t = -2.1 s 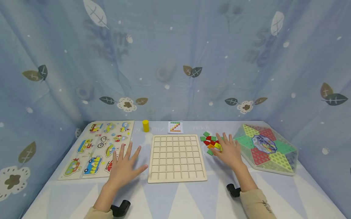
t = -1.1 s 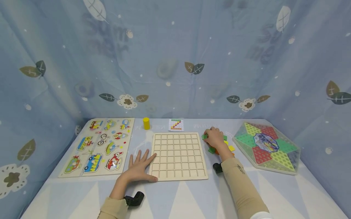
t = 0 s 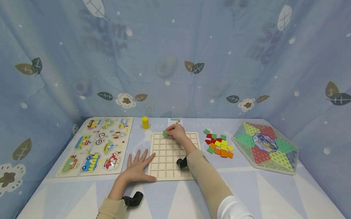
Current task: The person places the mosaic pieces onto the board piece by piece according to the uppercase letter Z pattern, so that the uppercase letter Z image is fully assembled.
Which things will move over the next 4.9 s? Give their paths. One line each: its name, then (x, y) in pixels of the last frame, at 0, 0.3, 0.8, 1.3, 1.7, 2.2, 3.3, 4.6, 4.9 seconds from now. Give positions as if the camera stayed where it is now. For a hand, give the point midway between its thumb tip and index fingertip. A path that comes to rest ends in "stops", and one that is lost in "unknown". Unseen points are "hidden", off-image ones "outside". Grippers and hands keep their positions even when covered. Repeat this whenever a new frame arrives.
green square tile: (207, 131) (207, 131) (207, 131) (207, 131) (207, 131) (207, 132) (184, 129) (169, 136) (169, 136)
right hand: (164, 132) (161, 133) (162, 135) (172, 129) (188, 128) (204, 132) (183, 128) (169, 135) (172, 131)

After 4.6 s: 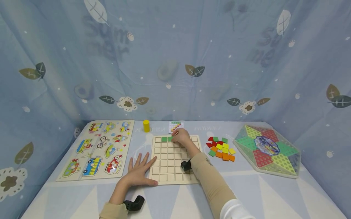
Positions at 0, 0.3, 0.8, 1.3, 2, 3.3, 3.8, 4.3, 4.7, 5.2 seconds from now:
green square tile: (216, 139) (216, 139) (216, 139) (215, 139) (215, 138) (197, 133) (184, 137) (177, 138) stops
right hand: (170, 138) (173, 134) (186, 132) (201, 132) (212, 137) (194, 132) (181, 135) (176, 137) (175, 138) (180, 134)

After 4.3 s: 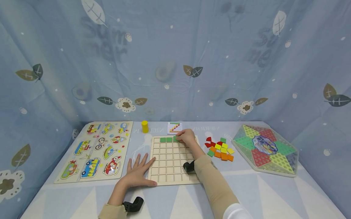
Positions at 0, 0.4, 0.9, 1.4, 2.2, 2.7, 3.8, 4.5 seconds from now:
green square tile: (223, 140) (223, 140) (223, 140) (223, 140) (216, 139) (212, 138) (199, 137) (187, 136)
right hand: (174, 137) (173, 139) (178, 134) (198, 132) (211, 135) (211, 138) (198, 134) (186, 134)

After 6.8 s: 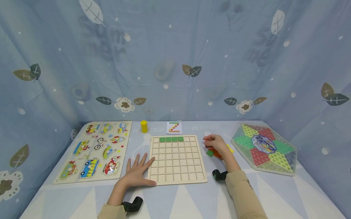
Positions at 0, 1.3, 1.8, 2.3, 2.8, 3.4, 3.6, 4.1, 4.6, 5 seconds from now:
green square tile: (210, 153) (207, 144) (197, 138) (186, 136) stops
red quarter-circle tile: (206, 138) (206, 138) (206, 138) (206, 138) (206, 138) (206, 138) (206, 138) (207, 138) (201, 133) (191, 140)
right hand: (203, 141) (205, 144) (194, 137) (185, 134) (185, 137) (199, 133) (201, 134) (205, 137) (197, 134) (190, 138)

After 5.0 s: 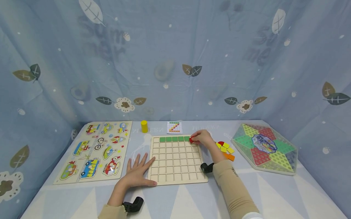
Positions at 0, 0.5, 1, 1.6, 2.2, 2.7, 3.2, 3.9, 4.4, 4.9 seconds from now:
yellow square tile: (219, 145) (219, 145) (219, 145) hidden hidden (216, 145) (215, 145) (199, 140) (184, 140) (181, 143)
right hand: (190, 138) (186, 142) (186, 142) (193, 137) (208, 139) (215, 145) (213, 146) (198, 137) (182, 139) (180, 141)

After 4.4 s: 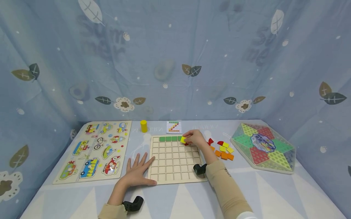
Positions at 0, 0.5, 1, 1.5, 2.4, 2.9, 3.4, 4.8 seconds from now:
red quarter-circle tile: (220, 143) (220, 143) (220, 143) (220, 143) hidden hidden (218, 145) (182, 149)
right hand: (182, 138) (179, 141) (179, 141) (194, 138) (215, 142) (215, 141) (213, 140) (181, 147)

